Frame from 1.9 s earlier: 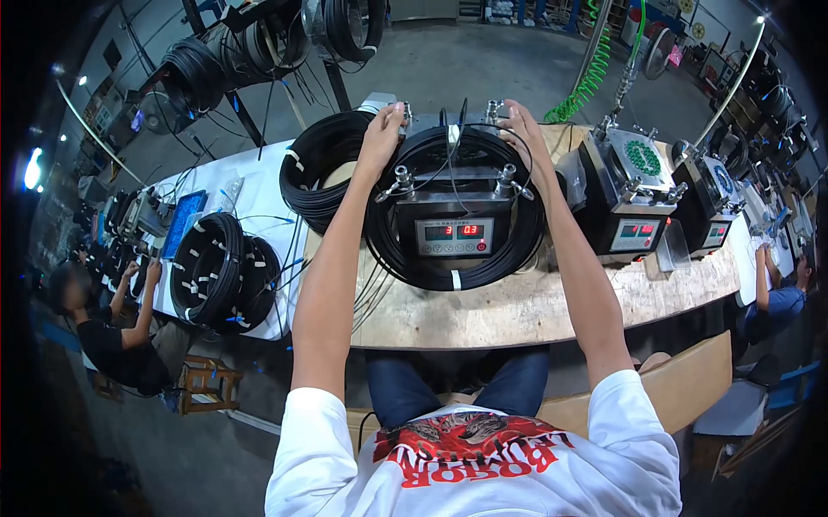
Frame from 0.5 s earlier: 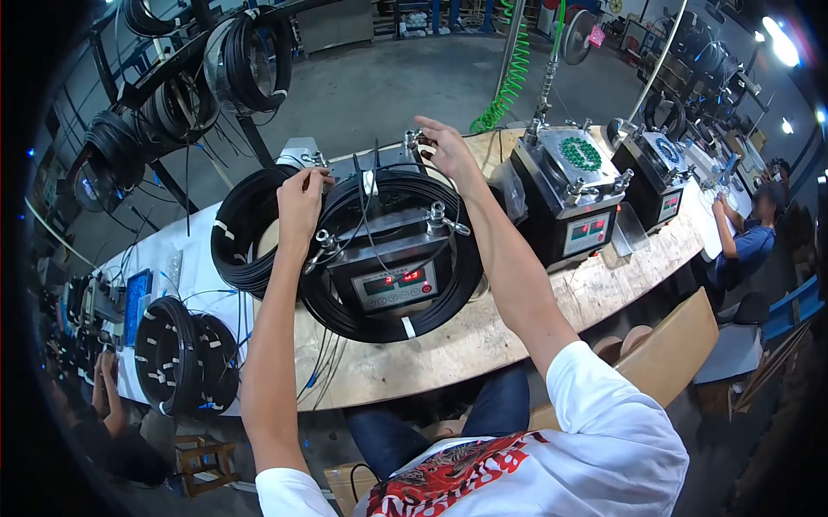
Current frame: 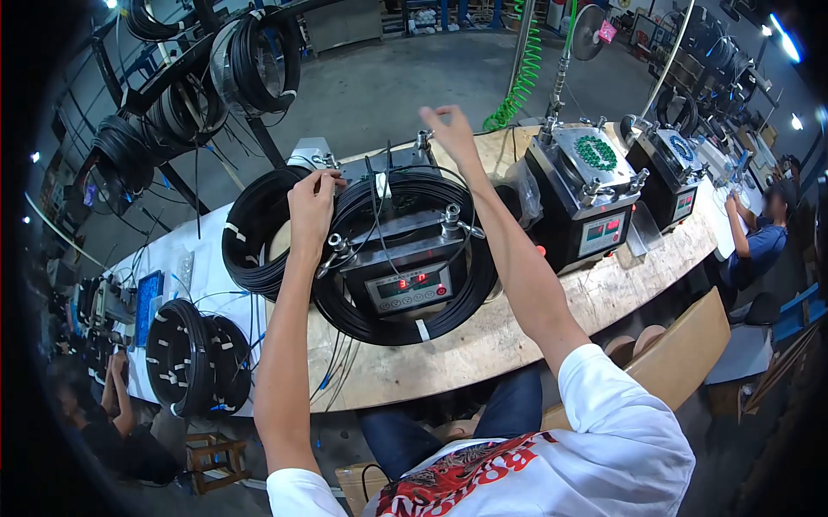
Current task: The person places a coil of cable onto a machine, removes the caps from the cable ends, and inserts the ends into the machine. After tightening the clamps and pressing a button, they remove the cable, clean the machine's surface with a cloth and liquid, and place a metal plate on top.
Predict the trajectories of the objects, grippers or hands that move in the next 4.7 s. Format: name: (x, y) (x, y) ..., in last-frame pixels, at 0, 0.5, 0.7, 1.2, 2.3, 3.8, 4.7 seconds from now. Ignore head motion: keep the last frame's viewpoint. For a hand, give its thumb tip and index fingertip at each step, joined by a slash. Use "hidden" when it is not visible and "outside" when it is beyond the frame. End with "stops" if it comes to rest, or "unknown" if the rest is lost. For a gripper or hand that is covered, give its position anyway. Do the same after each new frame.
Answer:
left hand: (328, 173)/(338, 174) (326, 175)/(336, 177) (326, 175)/(332, 180) (316, 153)/(328, 167) (322, 138)/(354, 147) (332, 277)/(317, 273) (362, 275)/(353, 278)
right hand: (429, 118)/(439, 111) (409, 136)/(390, 122) (420, 130)/(405, 108) (434, 208)/(435, 175) stops

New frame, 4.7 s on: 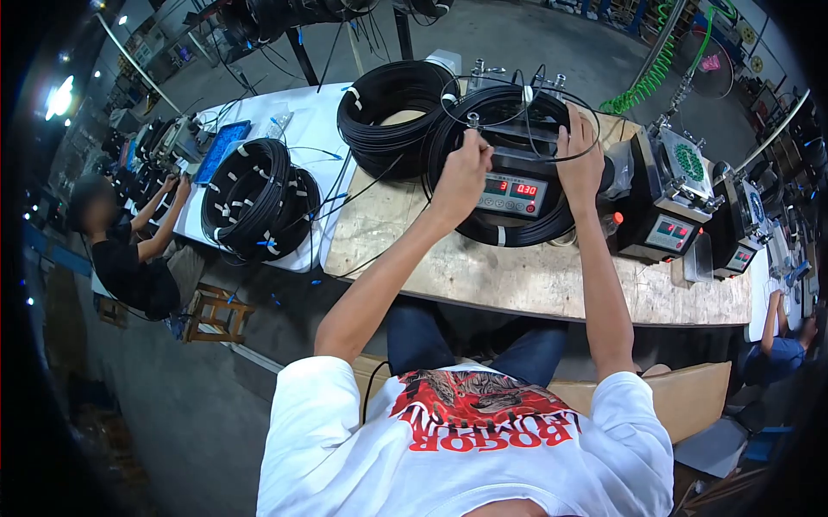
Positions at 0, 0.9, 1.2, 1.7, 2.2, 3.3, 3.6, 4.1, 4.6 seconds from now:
left hand: (489, 151)/(480, 150) (490, 139)/(463, 97) (490, 139)/(461, 98) (490, 140)/(462, 98) (491, 140)/(461, 98) (482, 136)/(458, 99) (481, 136)/(458, 99) (442, 145)/(441, 116) (521, 83)/(519, 79)
right hand: (565, 130)/(573, 106) (592, 158)/(595, 163) (592, 162)/(596, 161) (581, 165)/(600, 157) (555, 160)/(567, 139) (538, 83)/(530, 80) (540, 84)/(532, 81) (556, 75)/(562, 73) (559, 81)/(566, 78)

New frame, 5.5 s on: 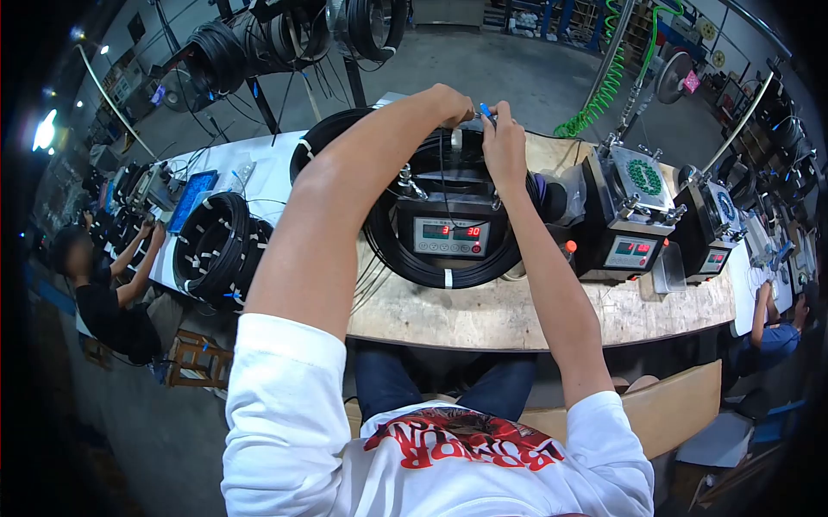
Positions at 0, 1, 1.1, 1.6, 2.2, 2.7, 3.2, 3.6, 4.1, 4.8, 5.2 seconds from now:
black cable coil with white tape and blue connectors: (450, 207) (450, 207) (450, 207) (450, 207) (453, 211) (453, 211) (454, 207) (457, 240) (447, 347) (450, 338) (450, 338)
left hand: (445, 125)/(455, 122) (388, 164)/(385, 167) (396, 185)/(403, 192) (355, 177)/(361, 160) (357, 203)/(363, 187) (362, 215)/(353, 194) (390, 224)/(369, 195) (375, 267)/(352, 230) (390, 354)/(370, 339) (372, 324)/(367, 326) (378, 226)/(375, 232)
right hand: (489, 118)/(496, 116) (526, 166)/(532, 163) (522, 187)/(518, 188) (557, 192)/(540, 180) (555, 207)/(552, 191) (522, 221)/(541, 195) (526, 213)/(541, 182) (546, 261)/(563, 225) (507, 346)/(518, 321) (529, 302)/(534, 289) (533, 202)/(528, 197)

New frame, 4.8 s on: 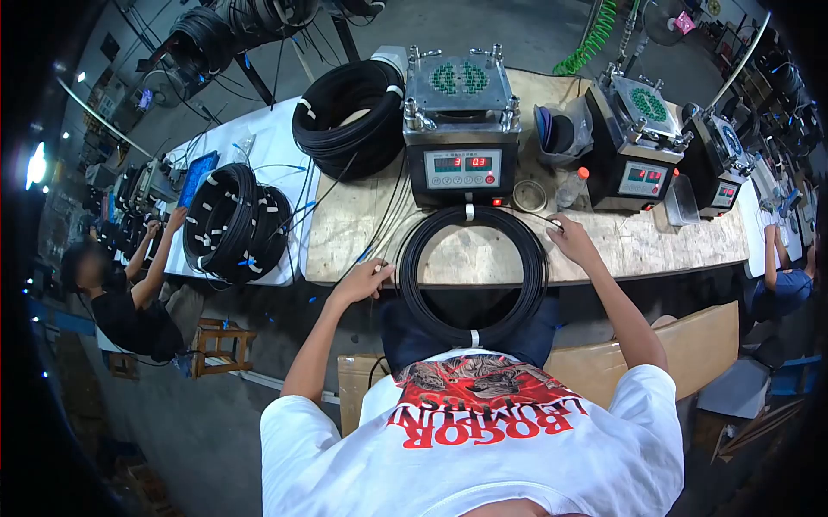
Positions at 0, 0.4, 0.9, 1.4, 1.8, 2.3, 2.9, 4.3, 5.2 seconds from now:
square metal plate with green connector slots: (459, 80) (459, 80) (458, 76) (441, 54) (427, 40) (411, 36) (419, 33) (409, 34) (408, 34)
metal spray gun with green hose: (626, 40) (626, 40) (626, 40) (626, 40) (626, 40) (626, 40) (626, 40) (572, 54) (552, 54)
left hand: (392, 268)/(387, 273) (389, 161)/(386, 169) (441, 96)/(427, 79) (412, 82)/(411, 78) (404, 71)/(394, 74) (391, 59)/(375, 58) (408, 76)/(400, 51) (403, 70)/(404, 61) (400, 65)/(401, 60)
right hand: (548, 232)/(551, 219) (541, 127)/(536, 124) (487, 72)/(492, 84) (468, 34)/(469, 42) (477, 50)/(476, 45) (493, 50)/(491, 50) (618, 48)/(617, 43) (569, 28)/(570, 21) (552, 29)/(555, 20)

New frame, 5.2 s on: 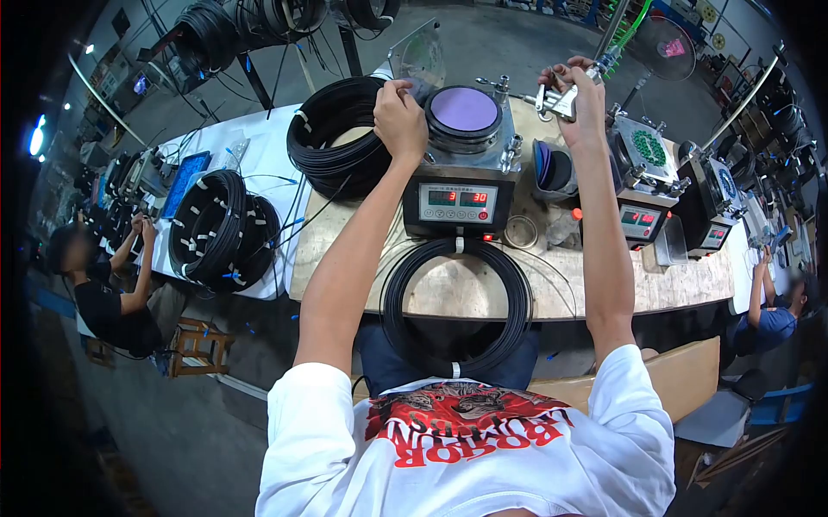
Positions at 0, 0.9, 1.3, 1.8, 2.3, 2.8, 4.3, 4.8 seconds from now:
metal spray gun with green hose: (564, 98) (557, 82) (583, 105) (604, 115) (589, 106) (569, 101) (628, 94) (627, 91)
purple polishing disc: (463, 110) (463, 110) (463, 110) (474, 115) (453, 74) (452, 68) (469, 109) (463, 109)
left hand: (404, 91)/(406, 86) (409, 103)/(420, 98) (412, 91)/(413, 79) (467, 131)/(490, 113) (442, 96)/(454, 82) (438, 90)/(448, 70) (465, 120)/(479, 108) (450, 93)/(462, 89)
right hand: (567, 70)/(570, 60) (567, 58)/(571, 52) (582, 78)/(583, 69) (600, 88)/(595, 76) (584, 72)/(579, 61) (572, 73)/(576, 60) (634, 82)/(631, 76) (600, 203)/(598, 190)

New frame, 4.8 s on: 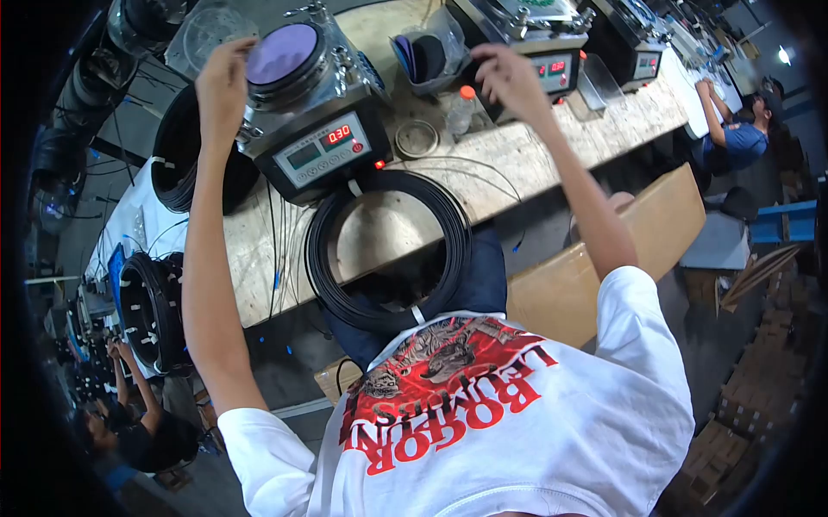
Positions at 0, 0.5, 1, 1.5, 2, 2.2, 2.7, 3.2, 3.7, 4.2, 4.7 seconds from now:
square metal plate with green connector slots: (210, 39) (214, 37) (209, 45) (208, 41) (210, 42) (210, 43) (209, 40) (215, 41) (216, 35) (242, 27) (260, 23)
clear plastic bottle with orange cap: (461, 112) (465, 112) (342, 14) (240, 58) (279, 20) (261, 55) (285, 16) (464, 103) (457, 112) (453, 120) (448, 129)
left hand: (240, 54)/(251, 40) (202, 81)/(202, 71) (202, 84)/(201, 74) (202, 89)/(201, 76) (204, 91)/(200, 75) (204, 89)/(201, 74) (202, 90)/(197, 75) (211, 84)/(190, 76) (220, 74)/(210, 72) (201, 88)/(212, 36) (220, 73)/(193, 46)
right hand: (484, 70)/(475, 57) (453, 125)/(472, 105) (372, 21)/outside (245, 45)/(230, 54) (291, 8)/(277, 8) (273, 35)/(253, 43) (312, 8)/outside (453, 109)/(466, 87) (452, 100)/(472, 71) (258, 17)/(268, 11) (301, 12)/(302, 4)

